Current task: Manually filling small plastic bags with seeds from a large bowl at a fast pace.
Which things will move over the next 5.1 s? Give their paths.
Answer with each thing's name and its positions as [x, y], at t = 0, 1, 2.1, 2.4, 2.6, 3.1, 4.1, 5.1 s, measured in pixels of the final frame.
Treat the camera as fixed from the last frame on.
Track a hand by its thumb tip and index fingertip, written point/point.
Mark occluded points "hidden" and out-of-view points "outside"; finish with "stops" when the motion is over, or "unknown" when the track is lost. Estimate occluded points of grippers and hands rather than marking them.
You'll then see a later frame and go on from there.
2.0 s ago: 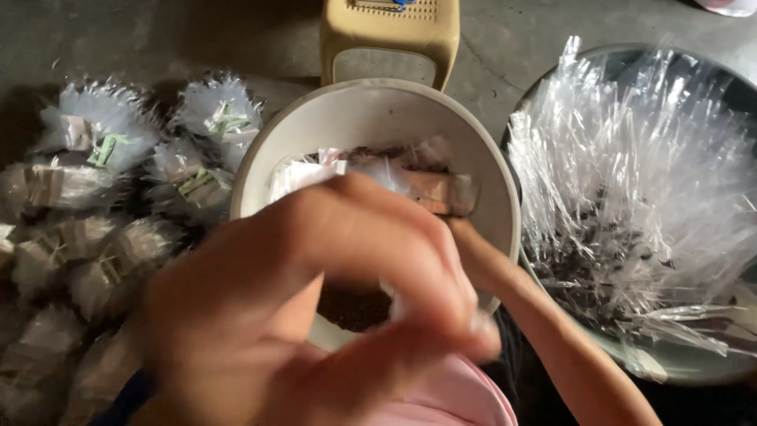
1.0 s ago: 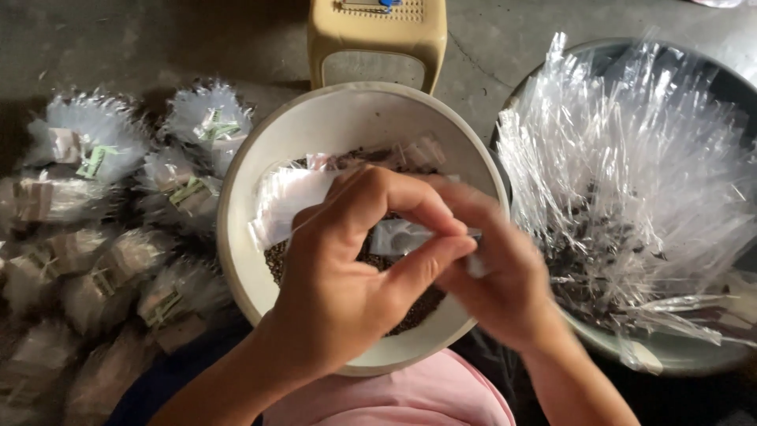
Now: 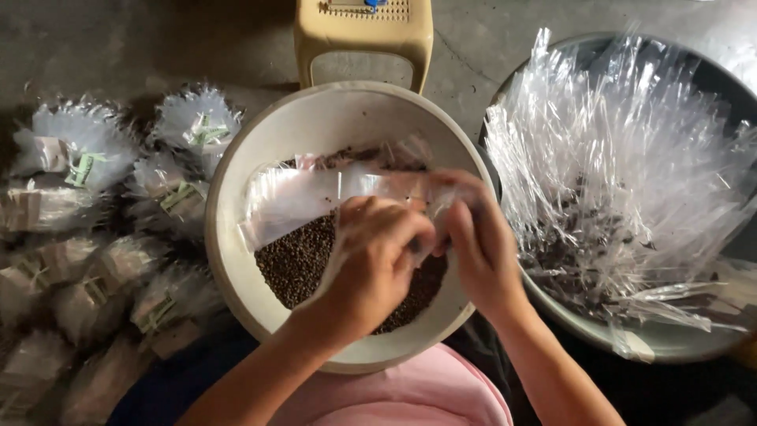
small blue spoon: hidden hidden hidden [583, 244] [484, 225] [441, 219] [554, 171] [472, 234]
small clear plastic bag: [435, 219] [406, 219] [534, 191] hidden hidden hidden hidden hidden
small clear plastic bag: hidden hidden hidden [428, 190] [338, 228] [386, 271] [470, 208] [399, 245]
left hand: [397, 243]/[422, 232] [400, 200]/[396, 203] [414, 227]/[413, 240] [431, 216]/[429, 224] [462, 223]/[466, 219] [417, 296]/[375, 274] [426, 254]/[430, 265] [388, 259]/[383, 244]
right hand: [448, 216]/[441, 190] [418, 250]/[423, 254] [567, 232]/[578, 222] [602, 219]/[571, 227] [460, 245]/[462, 202] [440, 214]/[433, 230] [530, 187]/[523, 188] [396, 252]/[396, 243]

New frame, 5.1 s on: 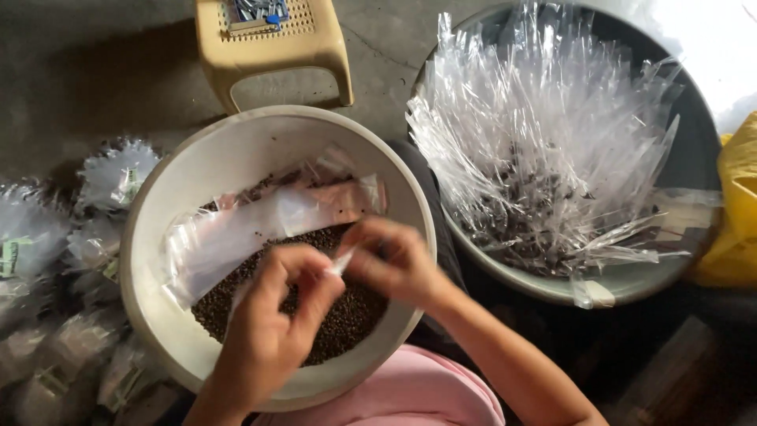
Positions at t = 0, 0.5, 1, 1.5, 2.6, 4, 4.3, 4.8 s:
small blue spoon: [408, 236] [372, 280] hidden hidden hidden [341, 257] [356, 226] [367, 237]
small clear plastic bag: [341, 263] [265, 226] [518, 217] hidden hidden hidden hidden hidden
small clear plastic bag: hidden hidden hidden hidden hidden [197, 291] [170, 327] [307, 323]
white bowl of seeds: [278, 258] [278, 258] [254, 328] [213, 326] [255, 274] stops
left hand: [330, 281]/[320, 267] [214, 202]/[206, 187] [207, 221]/[186, 215] [112, 241]/[92, 237] [174, 214]/[164, 203] [257, 291]/[255, 277] [191, 354]/[138, 347] [330, 326]/[308, 314]
right hand: [342, 269]/[340, 261] [335, 276]/[337, 277] [530, 240]/[546, 231] [458, 184]/[461, 158] [437, 167]/[439, 140] [319, 290]/[298, 249] [356, 245]/[345, 239] [364, 214]/[356, 233]

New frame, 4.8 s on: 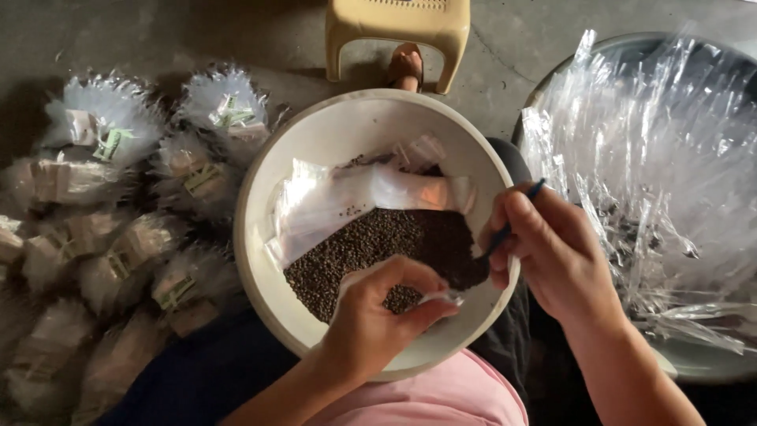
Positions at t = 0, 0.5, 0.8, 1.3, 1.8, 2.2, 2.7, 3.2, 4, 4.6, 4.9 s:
small blue spoon: [503, 234] hidden hidden hidden hidden hidden [642, 244] [523, 231] [501, 236] [477, 241] [469, 266]
small clear plastic bag: [432, 301] [432, 238] [502, 215] [464, 222] [455, 230] [421, 202] [584, 201] hidden hidden hidden hidden
small clear plastic bag: hidden hidden hidden hidden hidden hidden hidden [379, 207] [415, 264] [423, 280] [415, 228]
left hand: [452, 311]/[437, 293] [487, 257]/[458, 219] [467, 262]/[470, 262] [423, 236]/[447, 230] [439, 248]/[439, 234] [401, 160]/[406, 172] [471, 167]/[476, 174] [468, 198]/[470, 196] [482, 297]/[443, 264] [466, 302]/[442, 262] [492, 234]/[455, 199]
right hand: [510, 211]/[491, 227] [454, 260]/[447, 235] [545, 202]/[530, 212] [468, 229]/[457, 227] [459, 231]/[458, 233] [436, 246]/[432, 245] [610, 234]/[612, 231] [552, 215]/[532, 209] [459, 239]/[440, 208] [498, 225]/[482, 234] [440, 264]/[430, 209]

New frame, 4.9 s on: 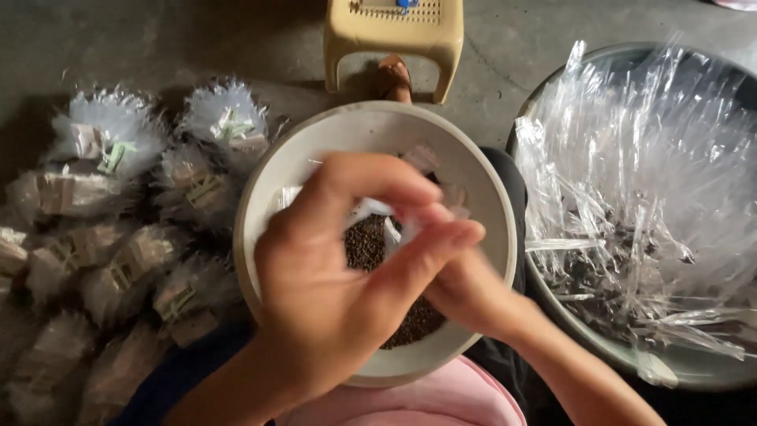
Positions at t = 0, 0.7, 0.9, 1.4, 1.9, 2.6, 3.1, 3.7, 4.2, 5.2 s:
small blue spoon: [455, 270] [440, 323] [452, 297] [480, 242] [474, 290] [594, 237] hidden hidden [573, 213] [477, 252]
small clear plastic bag: [400, 234] [403, 214] [452, 238] [435, 245] [393, 190] hidden hidden hidden hidden hidden
small clear plastic bag: hidden hidden hidden hidden hidden [372, 204] [363, 281] [408, 254] [471, 229] [425, 248]
left hand: [467, 237]/[430, 204] [398, 218]/[409, 196] [428, 250]/[449, 250] [424, 252]/[427, 241] [357, 119]/[359, 129] [452, 211]/[449, 215] [422, 302]/[364, 266] [458, 258]/[434, 215] [417, 245]/[421, 253] [415, 249]/[416, 246]
right hand: [429, 269]/[417, 215] [439, 310]/[407, 298] [457, 225]/[451, 220] [449, 246]/[447, 258] [446, 273]/[442, 270] [586, 221]/[561, 219] [423, 255]/[418, 246] [481, 252]/[467, 252] [539, 218]/[533, 225] [451, 255]/[442, 258]

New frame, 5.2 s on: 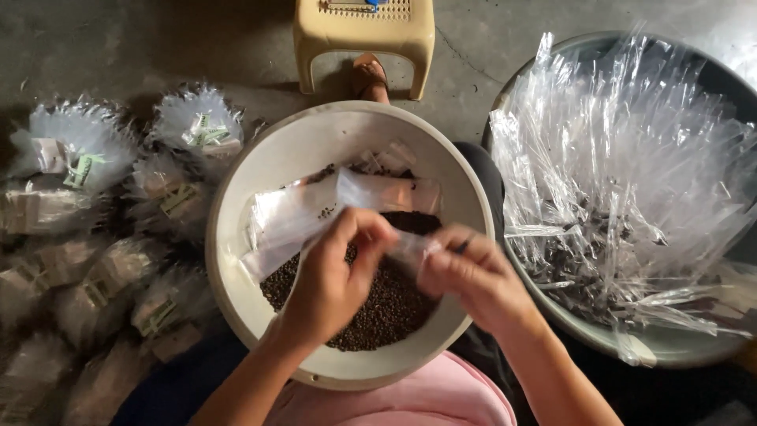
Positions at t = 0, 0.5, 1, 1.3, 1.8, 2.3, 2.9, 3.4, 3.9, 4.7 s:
small blue spoon: [461, 247] [466, 286] [443, 261] [431, 247] [415, 230] hidden hidden [431, 218] [455, 240] hidden
small clear plastic bag: [409, 246] [374, 195] [557, 203] hidden hidden hidden hidden hidden hidden hidden
small clear plastic bag: hidden hidden [373, 193] [333, 229] [340, 287] [379, 247] [451, 218] [417, 193] [408, 246] [557, 201]
left hand: [399, 248]/[400, 244] [315, 109]/[327, 124] [419, 214]/[423, 216] [439, 212]/[447, 202] [384, 298]/[334, 278] [431, 243]/[407, 203] [387, 231]/[390, 241] [392, 246]/[409, 245] [398, 251]/[400, 244] [426, 209]/[428, 210]
right hand: [436, 252]/[428, 255] [440, 271]/[435, 272] [574, 236]/[587, 222] [459, 228]/[453, 193] [410, 234]/[405, 249] [459, 222]/[425, 208] [511, 208]/[510, 206] [410, 221]/[414, 217] [425, 247]/[424, 249] [567, 231]/[575, 224]

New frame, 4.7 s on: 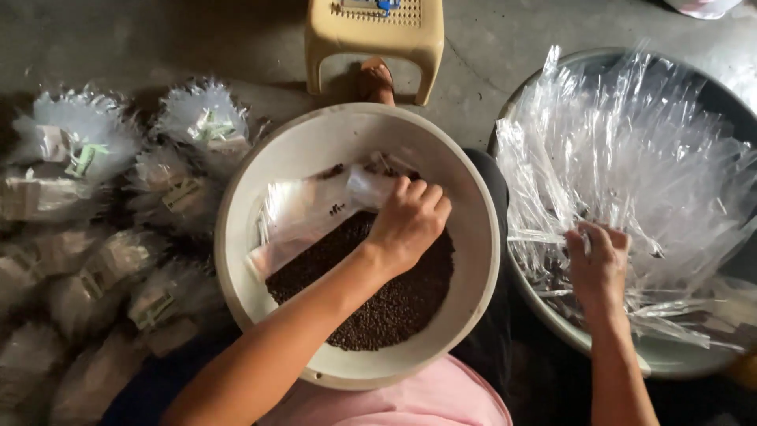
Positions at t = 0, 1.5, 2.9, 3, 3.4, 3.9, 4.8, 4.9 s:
small blue spoon: hidden hidden [469, 251] [474, 239] [508, 242] [540, 245] [461, 255] [517, 222]
small clear plastic bag: [378, 187] [401, 239] [423, 242] [429, 233] [422, 181] hidden hidden hidden
small clear plastic bag: hidden hidden hidden hidden hidden [370, 203] [375, 276] [332, 273]
left hand: [433, 210]/[436, 211] [450, 251]/[416, 226] [415, 240]/[415, 234] [428, 248]/[425, 238] [380, 111]/[372, 93] [438, 212]/[433, 217] [436, 305]/[419, 273] [437, 281]/[422, 254]
right hand: [571, 237]/[579, 230] [456, 253]/[441, 233] [451, 239]/[446, 252] [442, 237]/[441, 233] [469, 258]/[469, 258] [557, 224]/[532, 222] [476, 237]/[461, 250] [509, 220]/[482, 233]

